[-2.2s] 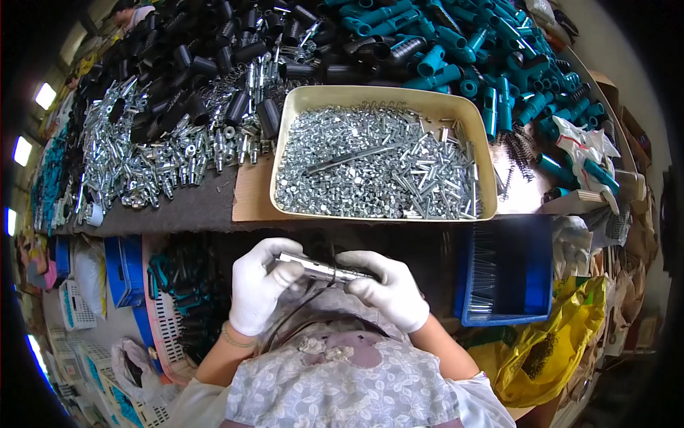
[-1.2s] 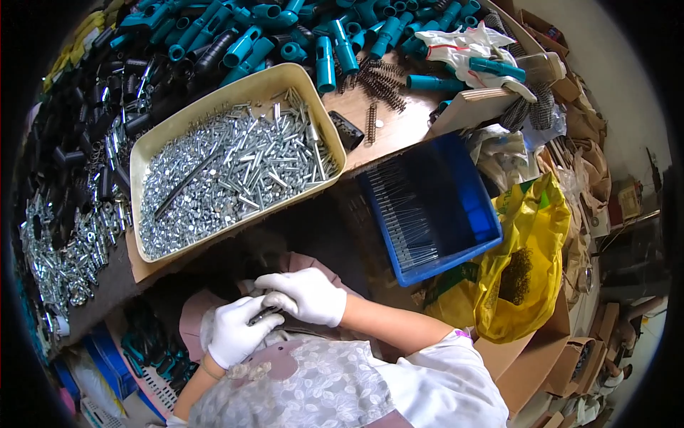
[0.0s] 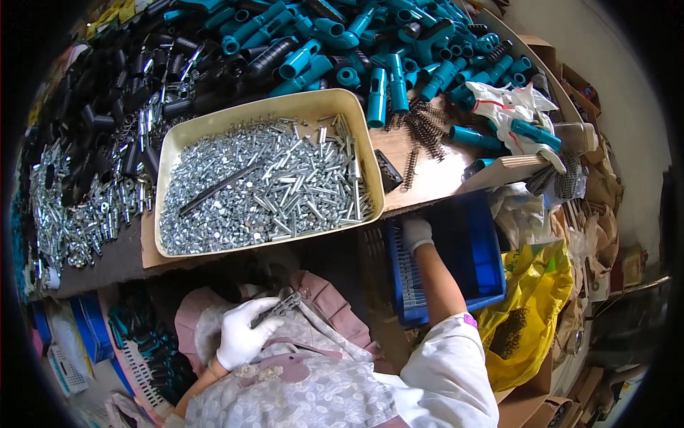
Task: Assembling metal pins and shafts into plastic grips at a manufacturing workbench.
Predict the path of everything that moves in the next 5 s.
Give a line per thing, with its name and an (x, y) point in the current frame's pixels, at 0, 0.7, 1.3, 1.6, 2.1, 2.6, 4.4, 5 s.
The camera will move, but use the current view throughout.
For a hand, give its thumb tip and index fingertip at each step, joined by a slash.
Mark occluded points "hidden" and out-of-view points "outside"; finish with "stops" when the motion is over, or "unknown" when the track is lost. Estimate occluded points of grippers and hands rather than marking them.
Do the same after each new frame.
silver metal cylinder assembly: (280, 307) (224, 294) (178, 296) (179, 297) (191, 324) (215, 334) (232, 322) (224, 320)
thin metal rod: hidden (249, 309) (209, 319) (209, 322) (264, 278) (250, 313) hidden hidden
left hand: (279, 323)/(274, 301) (232, 320)/(217, 287) (179, 315)/(173, 290) (180, 316)/(175, 292) (198, 339)/(182, 317) (210, 344)/(204, 325) (227, 340)/(228, 319) (220, 337)/(218, 316)
right hand: (406, 226)/(402, 221) (262, 309)/(261, 292) (226, 332)/(221, 314) (223, 334)/(221, 321) (289, 279)/(285, 273) (246, 328)/(245, 312) (261, 332)/(241, 310) (327, 180)/(313, 160)

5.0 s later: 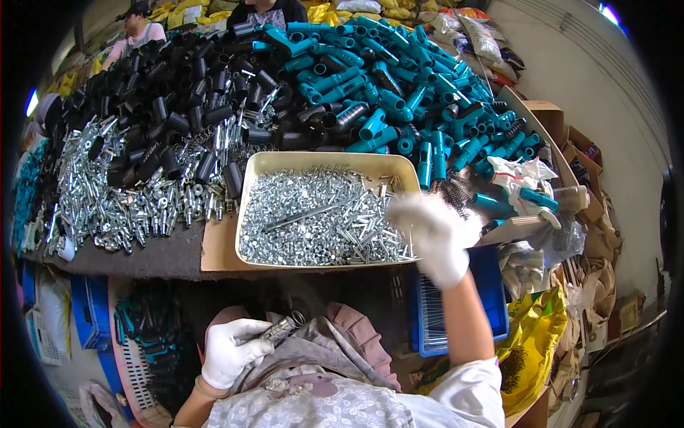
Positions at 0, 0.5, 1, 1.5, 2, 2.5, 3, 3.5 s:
silver metal cylinder assembly: (275, 333) (287, 332) (290, 315) (272, 338) (270, 360) hidden hidden hidden
teal slotted plastic tube: (439, 156) (449, 138) (367, 255) (326, 317) (309, 350) (298, 355) (312, 331) (303, 326)
left hand: (269, 347)/(268, 329) (282, 349)/(280, 330) (288, 334)/(286, 313) (283, 349)/(277, 322) (294, 374)/(289, 346) (315, 373)/(314, 334) (309, 356)/(306, 318) (300, 348)/(295, 314)
right hand: (397, 226)/(390, 210) (443, 140)/(452, 128) (384, 249)/(398, 205) (342, 311)/(340, 299) (314, 354)/(305, 329) (304, 357)/(296, 323) (355, 233)/(362, 228) (321, 291)/(317, 285)

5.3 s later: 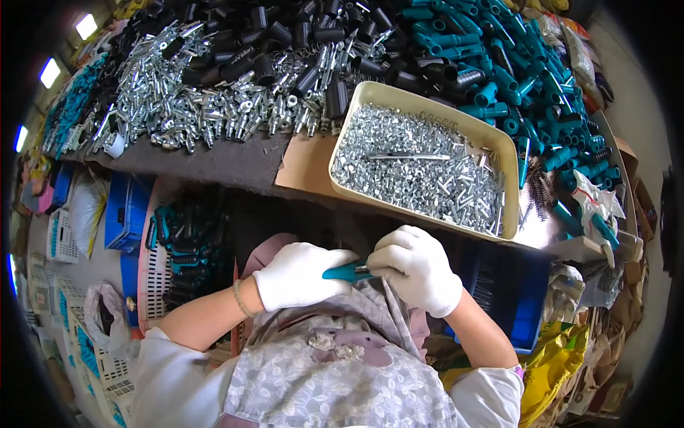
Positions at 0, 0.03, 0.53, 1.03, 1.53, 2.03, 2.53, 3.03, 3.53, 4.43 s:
teal slotted plastic tube: (348, 273) (347, 275) (344, 273) (351, 293) (351, 284) (348, 284) (347, 297) (360, 269) (357, 256) (347, 282)
left hand: (344, 290)/(347, 268) (345, 290)/(348, 268) (348, 289)/(353, 266) (344, 312)/(355, 279) (326, 306)/(339, 270) (309, 273)/(318, 263) (328, 318)/(352, 282) (333, 286)/(352, 253) (342, 280)/(347, 242) (333, 286)/(359, 244)
right hand: (378, 274)/(375, 268) (377, 274)/(374, 269) (375, 280)/(369, 274) (361, 307)/(365, 289) (356, 299)/(368, 283) (356, 309)/(356, 266) (346, 316)/(354, 298) (403, 197)/(410, 187) (453, 167)/(446, 164) (353, 268)/(359, 260)

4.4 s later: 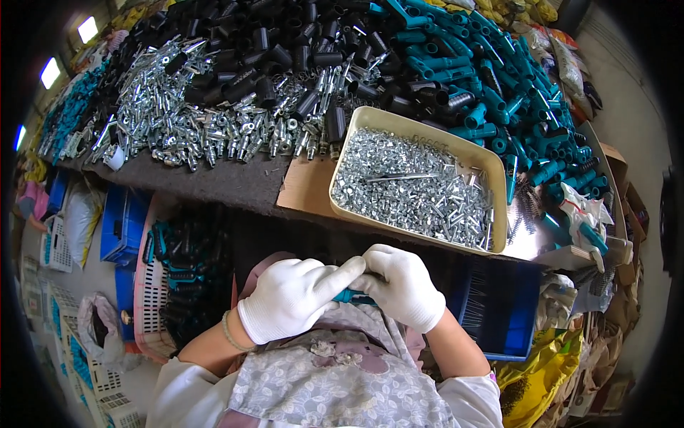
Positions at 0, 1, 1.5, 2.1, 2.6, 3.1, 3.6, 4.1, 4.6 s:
silver metal cylinder assembly: hidden hidden hidden hidden (313, 309) (301, 313) (312, 314) (326, 322) hidden
teal slotted plastic tube: (347, 294) (361, 283) (354, 274) (349, 250) (345, 256) (325, 251) (347, 260) (348, 288) (370, 293)
black plastic sleeve: hidden hidden hidden hidden hidden (417, 105) (393, 241) (369, 255) (386, 288)
left hand: (334, 299)/(359, 259) (349, 307)/(352, 255) (342, 299)/(342, 266) (335, 282)/(334, 246) (325, 277)/(341, 250) (303, 263)/(325, 246) (336, 279)/(348, 256) (344, 281)/(361, 274) (387, 312)/(388, 273)
right hand: (352, 282)/(357, 274) (408, 217)/(415, 207) (428, 212)/(427, 202) (347, 272)/(361, 265) (364, 243)/(368, 221) (428, 117)/(435, 103) (391, 253)/(400, 208) (375, 266)/(382, 223) (472, 261)/(478, 245)

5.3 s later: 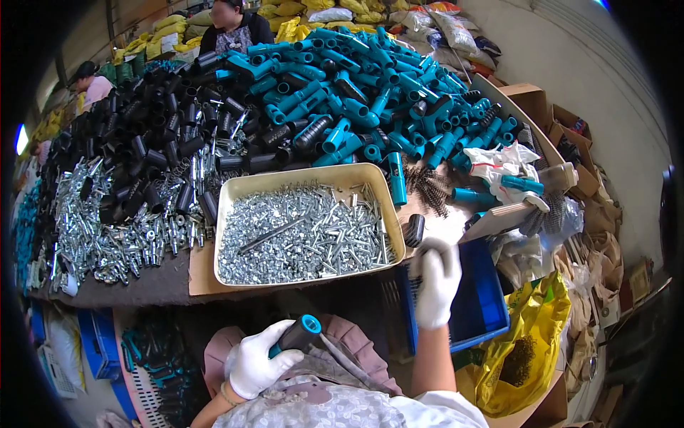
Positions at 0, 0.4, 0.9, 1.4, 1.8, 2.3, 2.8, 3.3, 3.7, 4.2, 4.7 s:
teal slotted plastic tube: (285, 341) (287, 351) (292, 341) (286, 340) (282, 344) (278, 344) (244, 359) (213, 372) (214, 387) (211, 375) (208, 362)
black plastic sleeve: (298, 334) (308, 344) (310, 333) (300, 330) (296, 333) (297, 331) (261, 347) (236, 365) (247, 376) (245, 349) (221, 349)
dark coil spring: (419, 273) (387, 293) (341, 318) (326, 309) (322, 311) (324, 307) hidden hidden hidden hidden hidden
teal pistol grip handle: hidden hidden hidden hidden (409, 137) (359, 244) (288, 276) (289, 350) (295, 324) (304, 355) (261, 323)
left hand: (307, 355)/(294, 324) (308, 364)/(298, 330) (318, 359)/(308, 317) (308, 353)/(293, 316) (303, 354)/(290, 318) (305, 356)/(289, 318) (268, 371)/(258, 333) (243, 387)/(239, 349) (240, 389)/(255, 367) (234, 369)/(225, 333) (239, 368)/(229, 354)
right hand: (424, 256)/(419, 251) (332, 322)/(325, 319) (428, 249)/(434, 227) (410, 149)/(411, 135) (416, 145)/(415, 129) (355, 289)/(346, 249) (291, 342)/(284, 304) (291, 366)/(258, 337) (294, 361)/(270, 372) (283, 324)/(273, 323) (289, 340)/(276, 326)

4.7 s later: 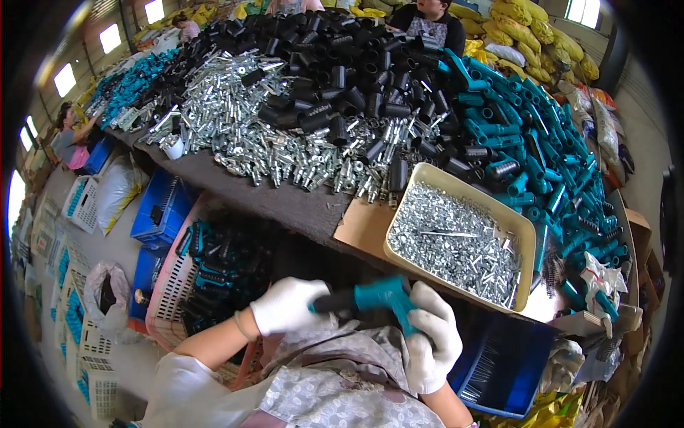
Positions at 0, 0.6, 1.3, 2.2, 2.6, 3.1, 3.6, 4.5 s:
silver metal cylinder assembly: hidden hidden hidden (427, 276) (392, 277) (382, 295) (368, 310) (375, 322)
teal slotted plastic tube: (314, 306) hidden hidden (427, 303) (395, 303) (397, 316) (389, 325) (395, 331)
black plastic sleeve: (338, 302) (338, 337) (335, 317) hidden hidden hidden hidden hidden
teal pistol grip handle: (397, 300) (389, 342) (394, 329) (410, 356) (385, 351) (419, 344) (451, 336) (444, 350)
silver metal nozzle fitting: hidden hidden hidden hidden hidden (337, 258) (340, 295) hidden
left hand: (333, 325)/(330, 308) (328, 335)/(331, 324) (333, 320)/(333, 311) (325, 192)/(323, 176) (323, 189)/(318, 182) (334, 259)/(340, 248) (346, 305)/(350, 294) (348, 320)/(364, 312)
right hand: (425, 328)/(421, 311) (414, 322)/(405, 303) (435, 302)/(408, 304) (408, 316)/(418, 299) (387, 307)/(390, 295) (378, 316)/(389, 284) (376, 328)/(380, 298) (368, 337)/(372, 313)

